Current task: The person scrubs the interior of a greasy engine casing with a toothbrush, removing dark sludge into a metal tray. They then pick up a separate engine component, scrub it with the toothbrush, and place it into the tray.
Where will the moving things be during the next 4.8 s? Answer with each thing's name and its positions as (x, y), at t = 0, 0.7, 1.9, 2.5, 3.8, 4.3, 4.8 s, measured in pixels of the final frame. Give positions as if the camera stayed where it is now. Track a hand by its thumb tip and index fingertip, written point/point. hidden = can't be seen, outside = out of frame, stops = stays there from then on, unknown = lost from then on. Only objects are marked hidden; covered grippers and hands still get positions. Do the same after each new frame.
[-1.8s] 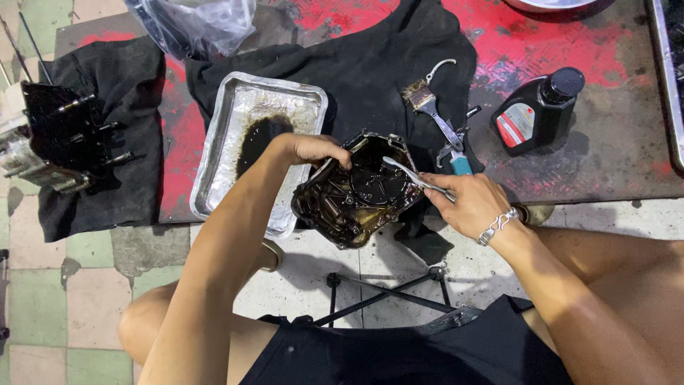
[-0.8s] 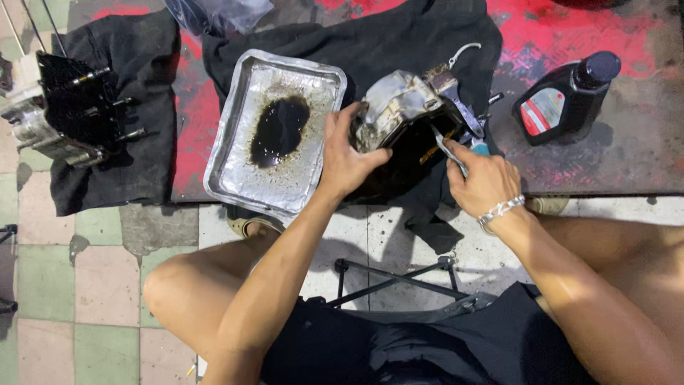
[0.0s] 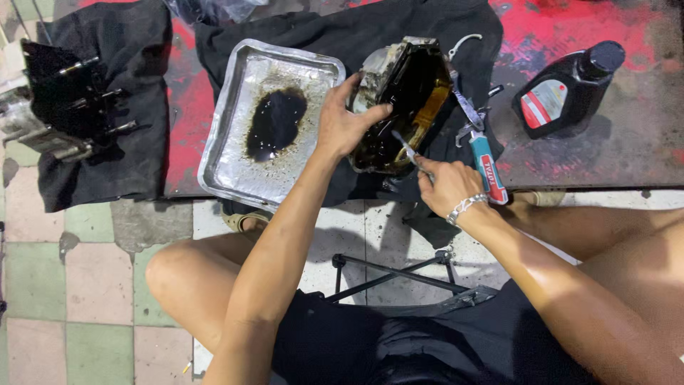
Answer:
greasy engine casing cover: (401, 105) (349, 93) (267, 110) (250, 104) (247, 103) (256, 104) (254, 98)
toothbrush: (413, 155) (425, 114) (347, 157) (349, 159) stops
left hand: (388, 112)/(358, 76) (308, 96)/(315, 96) (257, 135)/(223, 111) (226, 128)/(208, 117) (227, 131)/(202, 115) (257, 137)/(214, 112) (257, 136)/(213, 109)
right hand: (421, 176)/(415, 158) (444, 145)/(439, 123) (358, 169)/(349, 154) (361, 169)/(351, 155) stops

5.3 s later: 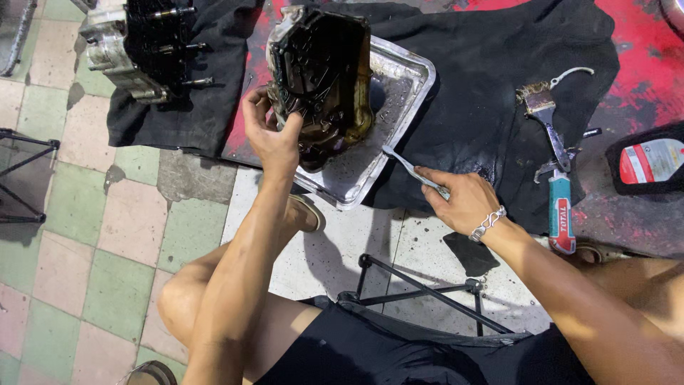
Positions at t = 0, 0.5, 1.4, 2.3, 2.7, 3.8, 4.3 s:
greasy engine casing cover: (321, 86) (318, 85) (318, 90) (318, 83) (424, 97) (495, 175) (507, 165)
toothbrush: (415, 172) (415, 172) (413, 176) (445, 169) (524, 118) (514, 211) (513, 221)
left hand: (296, 111)/(270, 89) (289, 111)/(267, 92) (290, 114)/(268, 96) (288, 103)/(275, 93) (376, 93)/(376, 94) (458, 194)/(457, 139) (478, 157)/(458, 115)
right hand: (427, 188)/(416, 168) (425, 188)/(416, 169) (423, 191)/(415, 173) (456, 186)/(450, 165) (526, 154)/(532, 130) (539, 238)/(537, 217) (532, 254)/(529, 236)

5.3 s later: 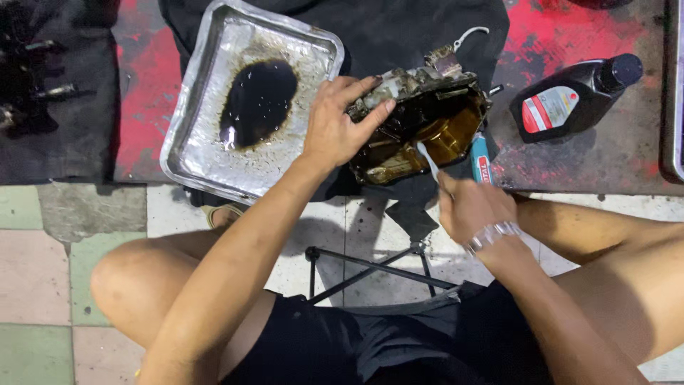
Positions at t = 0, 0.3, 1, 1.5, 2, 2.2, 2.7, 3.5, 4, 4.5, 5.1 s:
toothbrush: (432, 166) (427, 157) (427, 158) (427, 171) (430, 181) (425, 161) (433, 177) (437, 177) (435, 162) (431, 164) (437, 166)
left hand: (389, 107)/(371, 83) (392, 112)/(375, 85) (397, 120)/(383, 90) (397, 118)/(383, 86) (398, 121)/(385, 87) (397, 118)/(383, 86) (396, 116)/(382, 85) (397, 119)/(384, 86) stops
right hand: (442, 197)/(437, 179) (437, 185)/(433, 170) (436, 188)/(434, 172) (438, 206)/(433, 184) (441, 211)/(436, 190) (436, 191)/(431, 172) (444, 210)/(440, 188) (453, 208)/(446, 186) (442, 188)/(439, 171) (441, 194)/(437, 173) (446, 196)/(440, 180)

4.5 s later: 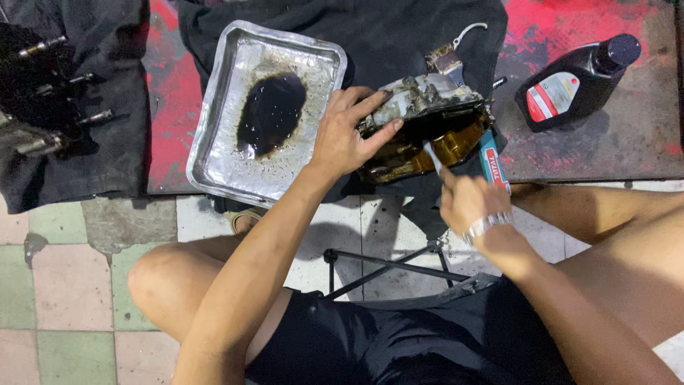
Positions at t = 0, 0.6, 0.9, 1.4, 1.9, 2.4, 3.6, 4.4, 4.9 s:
greasy engine casing cover: (424, 128) (425, 126) (419, 128) (420, 130) (421, 128) (417, 127) (410, 118) (224, 90) (222, 91)
toothbrush: (437, 164) (444, 166) (448, 175) (439, 161) (437, 150) (438, 161) (452, 145) (420, 139) (410, 133)
left hand: (397, 128)/(383, 96) (396, 128)/(383, 95) (397, 125)/(381, 94) (395, 122)/(381, 93) (396, 121)/(380, 91) (395, 120)/(378, 90) (368, 107)/(341, 94) (204, 103)/(140, 60) (215, 117)/(156, 72)
right hand: (448, 193)/(444, 173) (454, 195)/(448, 179) (464, 203)/(456, 183) (450, 185)/(445, 169) (447, 182)/(443, 164) (456, 186)/(447, 168) (460, 162)/(455, 142) (433, 156)/(426, 134) (424, 149)/(416, 128)

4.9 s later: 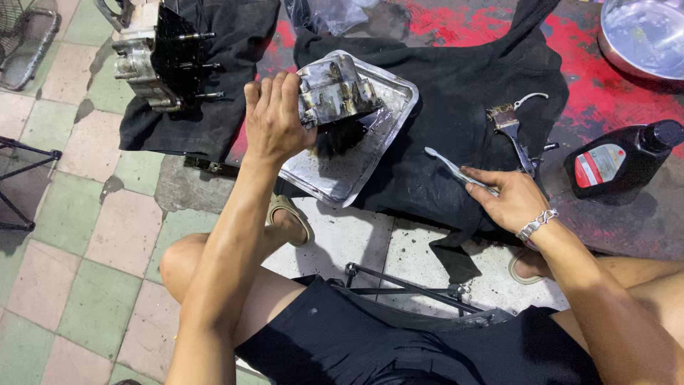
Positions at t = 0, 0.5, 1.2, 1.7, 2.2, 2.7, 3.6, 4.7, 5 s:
greasy engine casing cover: (335, 92) (335, 99) (386, 85) (440, 75) (450, 70) (479, 67) stops
toothbrush: (460, 172) (460, 175) (462, 189) (500, 198) (604, 248) outside outside (415, 147) (411, 146)
shallow rectangular metal tray: (344, 134) (344, 134) (344, 134) (344, 134) (344, 134) (344, 134) (344, 134) (384, 126) (362, 148)
small black curved engine part: hidden hidden hidden hidden hidden hidden outside (379, 133) (379, 133)
left hand: (313, 117)/(292, 73) (310, 120)/(295, 82) (341, 87)/(334, 94) (424, 78)/(412, 89) (526, 82)/(515, 54) outside outside (322, 127)/(315, 123) (310, 145)/(298, 141)
right hand: (469, 187)/(465, 169) (469, 189)/(465, 172) (472, 204)/(467, 189) (508, 220)/(500, 201) (609, 277)/(601, 272) outside outside (404, 171)/(409, 180) (407, 173)/(412, 179)

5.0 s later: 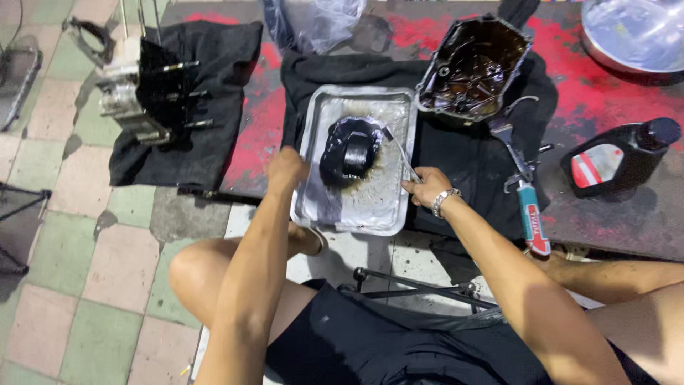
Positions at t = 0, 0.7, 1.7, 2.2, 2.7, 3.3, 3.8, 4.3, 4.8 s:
toothbrush: (403, 155) (451, 181) (408, 137) (400, 174) (377, 180) (352, 163) (362, 167) (353, 181) (360, 162)
shallow rectangular metal tray: (355, 160) (367, 175) (357, 178) (353, 164) stops
small black curved engine part: (357, 153) (357, 153) (357, 153) (357, 153) (308, 142) (299, 147) (304, 145) (308, 135) (303, 136)
left hand: (303, 160)/(291, 157) (308, 188)/(303, 182) (311, 236)/(314, 241) (318, 203)/(304, 204) (326, 187)/(325, 188) (333, 194)/(331, 191) stops
right hand: (402, 183)/(407, 187) (453, 193)/(461, 199) (415, 152)/(414, 136) (417, 197)/(412, 179) (394, 202)/(388, 187) (367, 184)/(360, 169) (376, 196)/(372, 177) (365, 207)/(362, 185) (369, 189)/(368, 171)

